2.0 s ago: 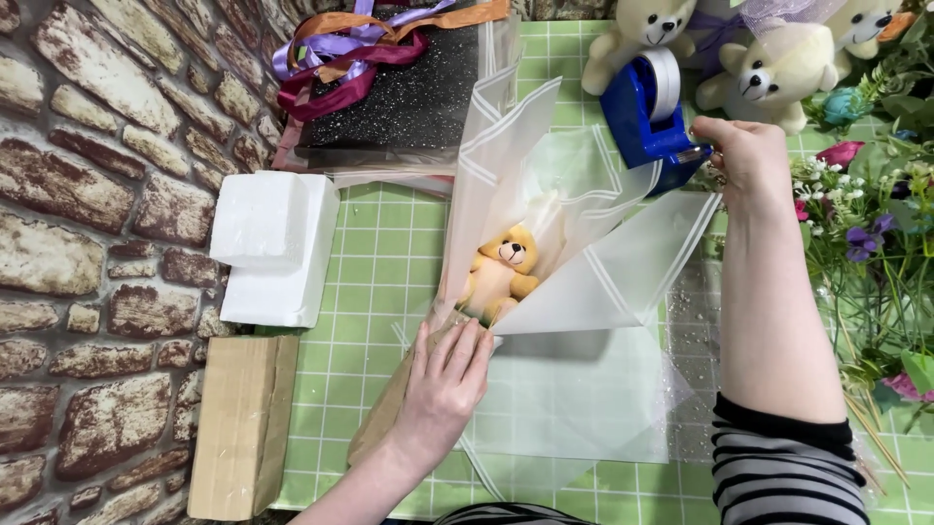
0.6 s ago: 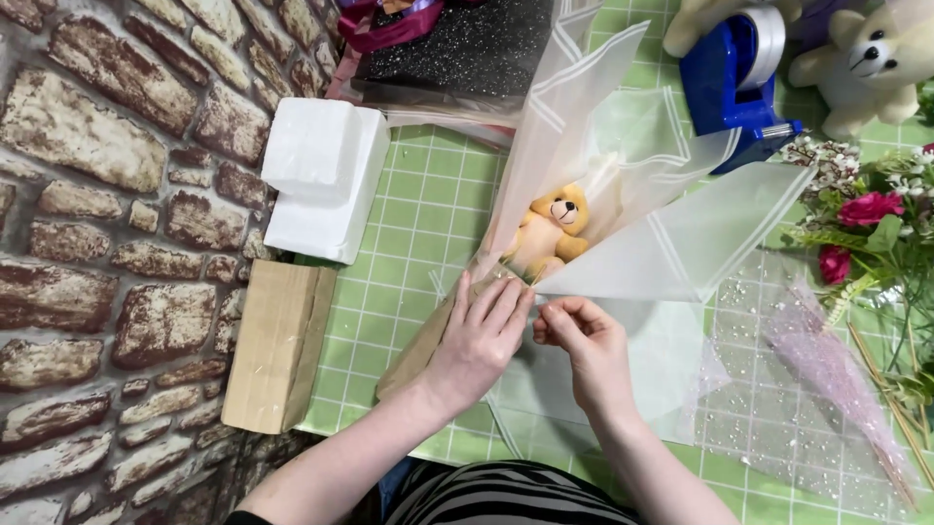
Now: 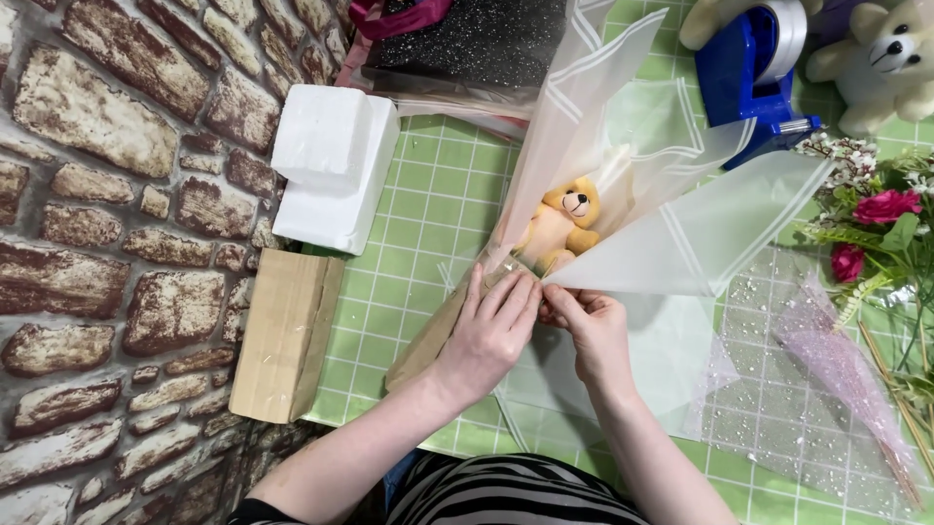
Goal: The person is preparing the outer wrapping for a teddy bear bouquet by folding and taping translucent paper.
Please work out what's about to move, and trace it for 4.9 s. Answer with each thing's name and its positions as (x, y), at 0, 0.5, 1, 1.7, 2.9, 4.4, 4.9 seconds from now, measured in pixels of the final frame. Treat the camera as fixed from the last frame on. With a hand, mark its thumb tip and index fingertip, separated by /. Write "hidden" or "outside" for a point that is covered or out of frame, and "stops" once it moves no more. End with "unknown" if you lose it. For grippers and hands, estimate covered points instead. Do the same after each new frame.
teddy bear bouquet with translucent wrapping and brown base: (558, 230) (557, 231) (556, 229) (558, 227) (548, 220) stops
left hand: (532, 311)/(538, 287) (533, 310)/(533, 286) (523, 311)/(536, 269) (525, 313)/(534, 269) (533, 287)/(519, 279) (534, 278)/(517, 264) (530, 275)/(519, 261)
right hand: (547, 286)/(545, 297) (543, 283)/(543, 299) (542, 283)/(542, 300) (552, 295)/(545, 297) (551, 276)/(548, 282) (552, 254)/(530, 238) (561, 267)/(548, 249)

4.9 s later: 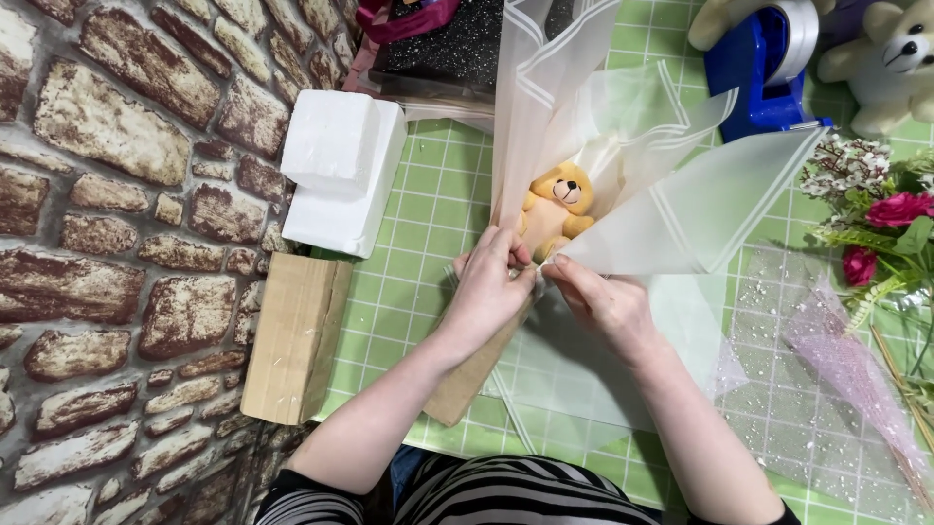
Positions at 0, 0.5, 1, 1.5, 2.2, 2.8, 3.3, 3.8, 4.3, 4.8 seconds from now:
left hand: (537, 278)/(525, 264) (539, 280)/(525, 268) (540, 283)/(529, 265) (540, 280)/(538, 267) (542, 273)/(540, 268) (542, 274)/(540, 267) (543, 274)/(539, 267) (530, 264)/(538, 242) (542, 275)/(532, 272) (526, 260)/(529, 252)
right hand: (567, 271)/(554, 253) (574, 296)/(560, 286) (558, 289)/(544, 282) (556, 292)/(544, 287) (550, 302)/(546, 293) (543, 300)/(548, 301) (538, 300)/(543, 306) (529, 306)/(534, 307) stops

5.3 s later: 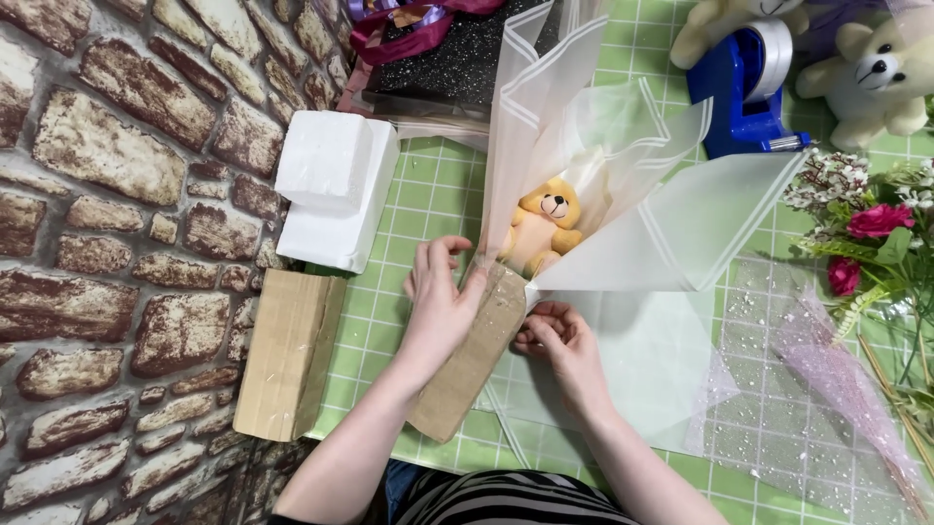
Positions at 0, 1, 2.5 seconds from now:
teddy bear bouquet with translucent wrapping and brown base: (539, 233) (522, 259) (548, 282)
left hand: (482, 276)/(466, 248) (463, 328)/(439, 278) (487, 339)/(476, 303)
right hand: (529, 319)/(533, 311) (754, 262)/(796, 248) (617, 188)/(598, 184)

